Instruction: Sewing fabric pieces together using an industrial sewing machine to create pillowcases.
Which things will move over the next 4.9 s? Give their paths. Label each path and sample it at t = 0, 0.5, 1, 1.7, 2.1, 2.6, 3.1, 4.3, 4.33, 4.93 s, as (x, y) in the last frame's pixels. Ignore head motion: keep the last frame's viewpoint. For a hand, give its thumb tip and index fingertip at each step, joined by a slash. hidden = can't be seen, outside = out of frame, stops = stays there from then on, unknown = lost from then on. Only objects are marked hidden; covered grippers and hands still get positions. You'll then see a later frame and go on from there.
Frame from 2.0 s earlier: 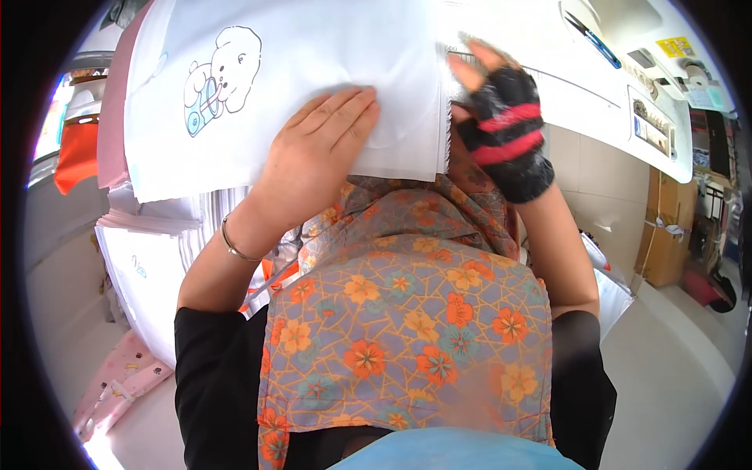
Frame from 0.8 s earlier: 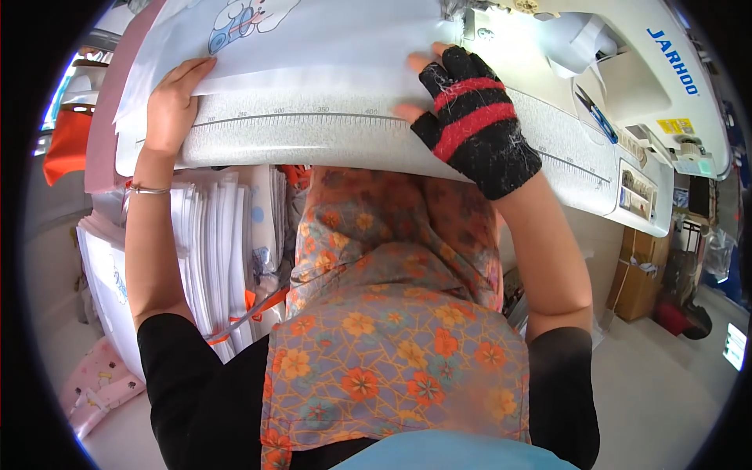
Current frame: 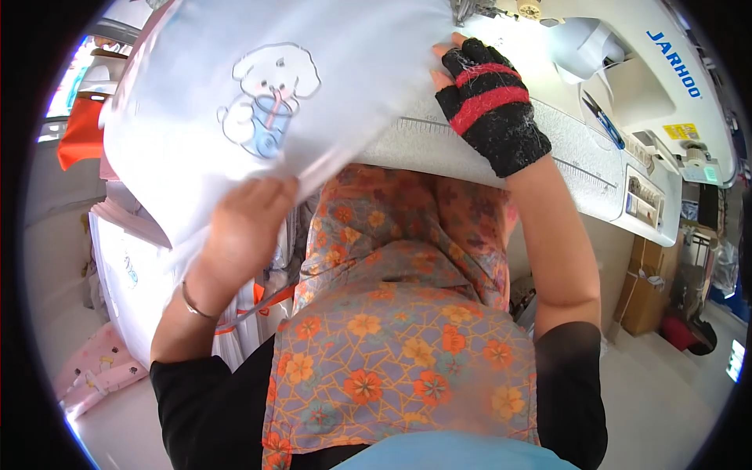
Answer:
pale blue puppy-print pillowcase: (253, 88) (266, 125) (279, 148) (265, 113) (272, 80) (296, 82) (289, 85) (235, 16) (238, 15) (261, 177)
left hand: (274, 209)/(289, 182) (386, 252)/(396, 234) (415, 248)/(423, 237) (445, 94)/(446, 56) (454, 100)/(454, 59) (382, 191)/(402, 142) (383, 182)/(408, 156) (292, 36)/(307, 18) (292, 40)/(307, 21) (381, 97)/(372, 82)
right hand: (435, 80)/(438, 50) (459, 81)/(456, 56) (416, 207)/(415, 185) (403, 203)/(398, 191) (412, 187)/(401, 182) (430, 184)/(429, 176) (468, 181)/(445, 157) (440, 80)/(448, 47) (442, 80)/(450, 47) (344, 198)/(337, 184)

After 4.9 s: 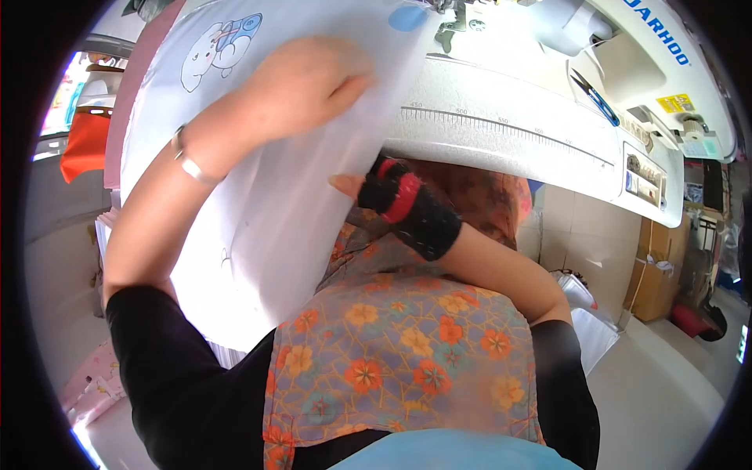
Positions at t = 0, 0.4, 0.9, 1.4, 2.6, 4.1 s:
pale blue puppy-print pillowcase: (259, 170) (275, 168) (294, 200) (297, 193) (320, 137) (454, 176)
left hand: (369, 86)/(360, 74) (423, 48)/(425, 25) (440, 55)/(432, 20) (431, 67)/(435, 43) (427, 28)/(430, 17) (429, 50)/(427, 21)
right hand: (341, 188)/(334, 175) (339, 216)/(335, 210) (386, 219)/(381, 202) (378, 225)/(379, 205) (381, 221)/(380, 215) (495, 93)/(471, 75)

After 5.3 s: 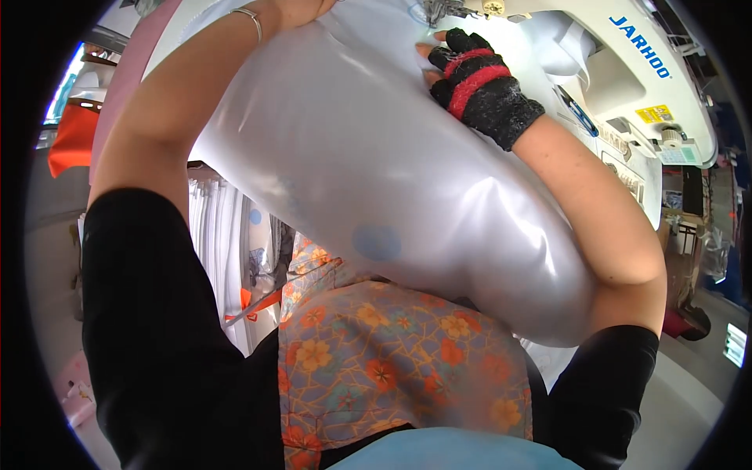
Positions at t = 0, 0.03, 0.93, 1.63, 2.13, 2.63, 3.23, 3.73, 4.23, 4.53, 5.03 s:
pale blue puppy-print pillowcase: (382, 153) (382, 153) (365, 135) (332, 112) (344, 101) (350, 77) (368, 66) (368, 38) (363, 23) (355, 20) (330, 24)
left hand: outside outside (317, 88)/(314, 49) (407, 119)/(408, 68) (401, 75)/(409, 31) (395, 84)/(415, 40) (325, 140)/(351, 117) (272, 56)/(296, 36) (281, 33)/(302, 16) (279, 34)/(298, 15) (293, 97)/(299, 81)
right hand: (435, 74)/(421, 47) (432, 72)/(421, 45) (440, 113)/(431, 89) (448, 109)/(435, 85) (475, 100)/(457, 81) (459, 91)/(447, 68) (468, 100)/(454, 80) (410, 104)/(411, 64) (417, 83)/(428, 40) (456, 69)/(464, 35) (454, 53)/(461, 23)

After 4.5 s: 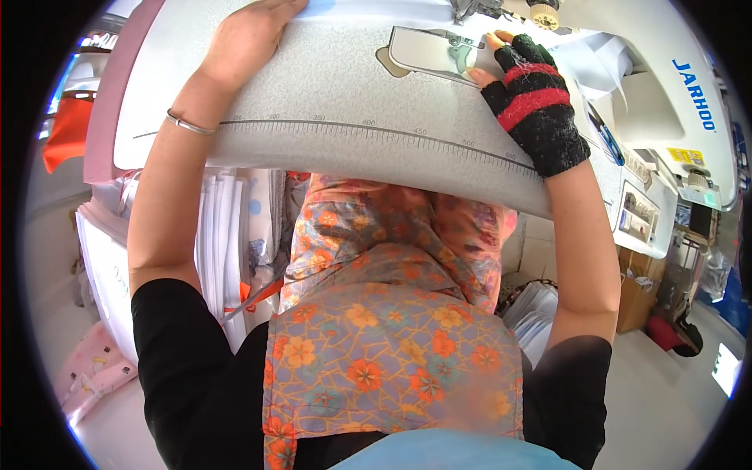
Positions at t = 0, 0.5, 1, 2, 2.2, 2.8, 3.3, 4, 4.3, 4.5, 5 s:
pale blue puppy-print pillowcase: (364, 9) (334, 15) (292, 71) (264, 13) (244, 13) hidden hidden hidden hidden hidden hidden
pale blue puppy-print pillowcase: (112, 284) (112, 284) (112, 284) (112, 284) (112, 284) (112, 284) (112, 284) (127, 328) (126, 326) (117, 321) (164, 262)
left hand: (276, 25)/(298, 3) (291, 99)/(298, 81) (405, 182)/(433, 145) (417, 34)/(441, 18) (421, 22)/(434, 0) outside (192, 240)/(161, 224) (149, 286)/(147, 278) (151, 280)/(148, 273) (126, 292)/(127, 286) (193, 51)/(188, 50)
right hand: (477, 72)/(488, 35) (475, 53)/(485, 20) (477, 84)/(453, 62) (465, 79)/(449, 49) (475, 74)/(461, 53) (516, 50)/(519, 39) outside (558, 110)/(548, 98) (558, 111)/(548, 98) (554, 109)/(544, 96) (359, 207)/(337, 179)

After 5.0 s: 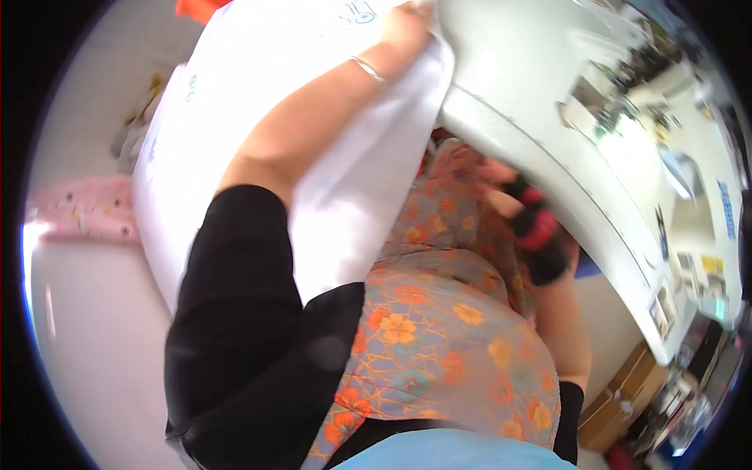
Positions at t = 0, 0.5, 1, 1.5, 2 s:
pale blue puppy-print pillowcase: (288, 135) (424, 99) (454, 89) (414, 97) (521, 133)
left hand: (423, 8)/(415, 4) (558, 42)/(549, 34) (558, 35)/(553, 32) (565, 34)/(560, 30) (587, 99)/(588, 92)
right hand: (503, 196)/(494, 169) (464, 199)/(462, 181) (460, 210)/(459, 195) (520, 157)/(534, 126) (486, 249)/(501, 210)

